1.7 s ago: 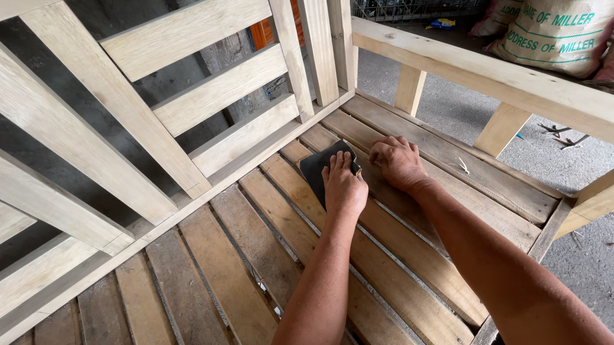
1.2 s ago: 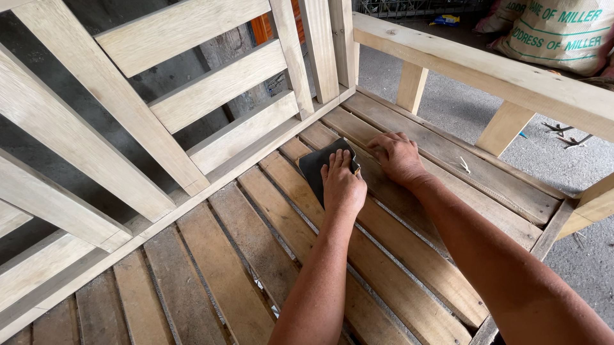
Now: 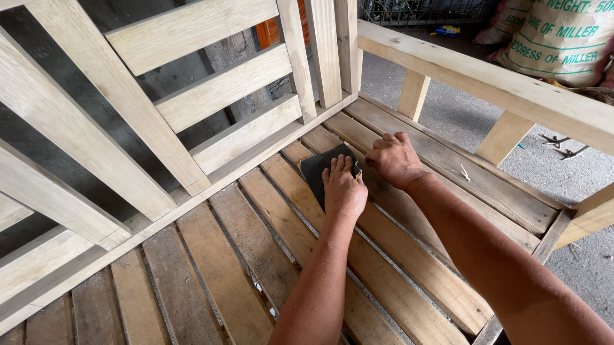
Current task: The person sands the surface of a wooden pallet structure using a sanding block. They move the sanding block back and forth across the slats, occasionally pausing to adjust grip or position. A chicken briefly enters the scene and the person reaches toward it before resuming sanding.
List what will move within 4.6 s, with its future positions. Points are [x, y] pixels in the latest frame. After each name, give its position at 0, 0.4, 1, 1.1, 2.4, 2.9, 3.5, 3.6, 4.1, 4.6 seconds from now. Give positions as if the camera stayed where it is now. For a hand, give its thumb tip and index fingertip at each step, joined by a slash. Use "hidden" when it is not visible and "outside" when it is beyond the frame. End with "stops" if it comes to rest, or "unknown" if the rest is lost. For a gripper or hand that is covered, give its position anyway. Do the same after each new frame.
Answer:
dark gray sandpaper sheet: [326, 172] [327, 172] [325, 172] [325, 173] [324, 172] [324, 172] [324, 173] [324, 173] [396, 211] [342, 183]
left hand: [357, 171]/[346, 156] [357, 172]/[346, 157] [356, 172]/[345, 158] [356, 172]/[345, 158] [356, 172]/[345, 157] [355, 171]/[344, 158] [355, 171]/[345, 158] [357, 173]/[346, 159] [421, 227]/[417, 197] [375, 190]/[358, 167]
right hand: [372, 163]/[373, 165] [372, 160]/[374, 160] [368, 154]/[369, 153] [369, 159]/[368, 156] [367, 162]/[366, 161] [366, 160]/[366, 161] [367, 156]/[369, 158] [376, 160]/[374, 157] [412, 172]/[408, 161] [417, 167]/[415, 162]

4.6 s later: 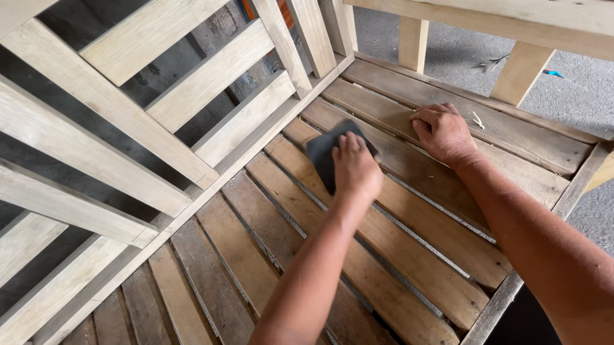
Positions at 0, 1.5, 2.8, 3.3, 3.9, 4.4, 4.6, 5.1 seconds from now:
dark gray sandpaper sheet: [338, 153] [314, 139] [361, 179] [372, 182] [348, 162] [380, 153] [357, 136] [359, 138]
left hand: [373, 155]/[353, 134] [354, 128]/[338, 131] [392, 185]/[379, 168] [409, 192]/[393, 172] [381, 166]/[365, 145] [415, 162]/[403, 134] [394, 137]/[382, 112] [389, 137]/[380, 117]
right hand: [416, 122]/[413, 118] [425, 120]/[424, 118] [428, 142]/[424, 138] [439, 145]/[435, 142] [441, 141]/[435, 138] [453, 127]/[442, 124] [461, 121]/[447, 120] [495, 105]/[460, 109]

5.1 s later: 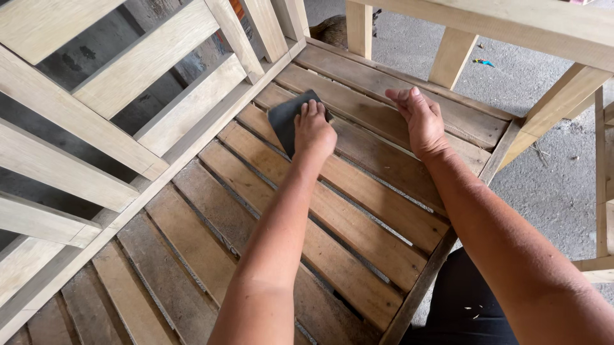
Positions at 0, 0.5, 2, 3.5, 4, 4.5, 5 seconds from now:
dark gray sandpaper sheet: [297, 121] [295, 124] [327, 153] [303, 139] [277, 146] [260, 134] [251, 127]
left hand: [326, 118]/[317, 99] [325, 125]/[321, 108] [348, 165]/[349, 140] [322, 154]/[324, 139] [307, 139]/[290, 121] [295, 124]/[286, 127] [289, 112]/[276, 118]
right hand: [415, 83]/[388, 89] [395, 99]/[376, 106] [383, 104]/[368, 112] [379, 106]/[367, 116] stops

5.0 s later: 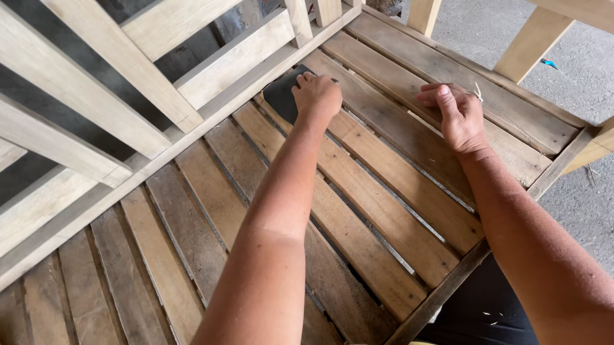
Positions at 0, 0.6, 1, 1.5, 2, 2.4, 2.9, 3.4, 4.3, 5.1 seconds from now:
dark gray sandpaper sheet: [294, 93] [289, 92] [369, 159] [303, 103] [318, 113] [344, 130] [401, 103] [398, 109] [387, 94] [364, 77]
left hand: [337, 83]/[321, 87] [336, 80]/[319, 80] [407, 169]/[392, 139] [345, 94]/[328, 95] [356, 103]/[338, 93] [376, 135]/[373, 115] [380, 87]/[368, 63] [333, 78]/[331, 68] [318, 76]/[320, 69] [321, 75]/[324, 69]
right hand: [443, 84]/[422, 96] [441, 88]/[421, 99] [445, 88]/[423, 99] [447, 87]/[425, 98] [449, 87]/[426, 96] [444, 89]/[428, 89] [432, 89]/[432, 87] [399, 145]/[387, 133] [364, 127]/[362, 121] [339, 100]/[337, 97]

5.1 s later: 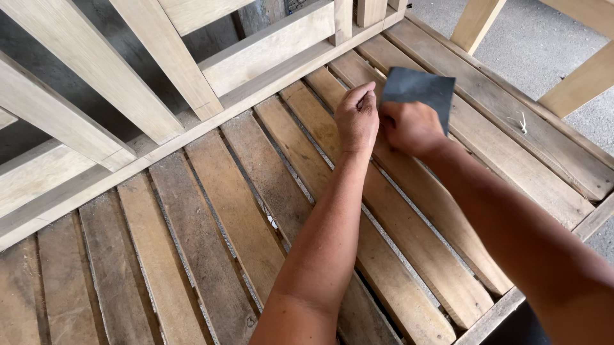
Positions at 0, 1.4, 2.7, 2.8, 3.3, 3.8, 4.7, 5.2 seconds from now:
dark gray sandpaper sheet: [417, 101] [424, 92] [389, 59] [379, 51] [406, 77] [446, 112] [383, 48] [461, 119]
left hand: [370, 90]/[373, 84] [349, 80]/[348, 67] [338, 77]/[337, 65] [340, 75]/[337, 63] [336, 77]/[334, 66] [340, 78]/[340, 67] [335, 76]/[334, 64] [334, 77]/[336, 66]
right hand: [385, 120]/[382, 117] [390, 114]/[385, 108] [341, 80]/[343, 78] [338, 70]/[338, 71] [357, 94]/[359, 95] [395, 129]/[393, 127] [336, 71]/[337, 70] [404, 138]/[402, 132]

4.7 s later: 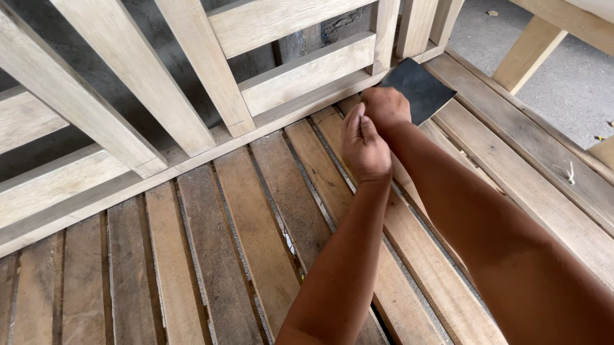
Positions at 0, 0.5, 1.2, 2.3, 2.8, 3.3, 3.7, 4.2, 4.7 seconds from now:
dark gray sandpaper sheet: [414, 91] [492, 176] [410, 90] [527, 218] [559, 257] [488, 186] [574, 277] [527, 230] [600, 300]
left hand: [364, 116]/[363, 104] [363, 118]/[366, 107] [367, 115]/[368, 102] [368, 123]/[372, 113] [395, 130]/[399, 124] stops
right hand: [365, 108]/[366, 107] [430, 187]/[428, 180] [363, 99]/[363, 100] [464, 233]/[459, 225] [493, 273]/[487, 258] [430, 196]/[427, 190] [505, 290]/[499, 274] [464, 242]/[462, 232] [522, 308]/[517, 294]

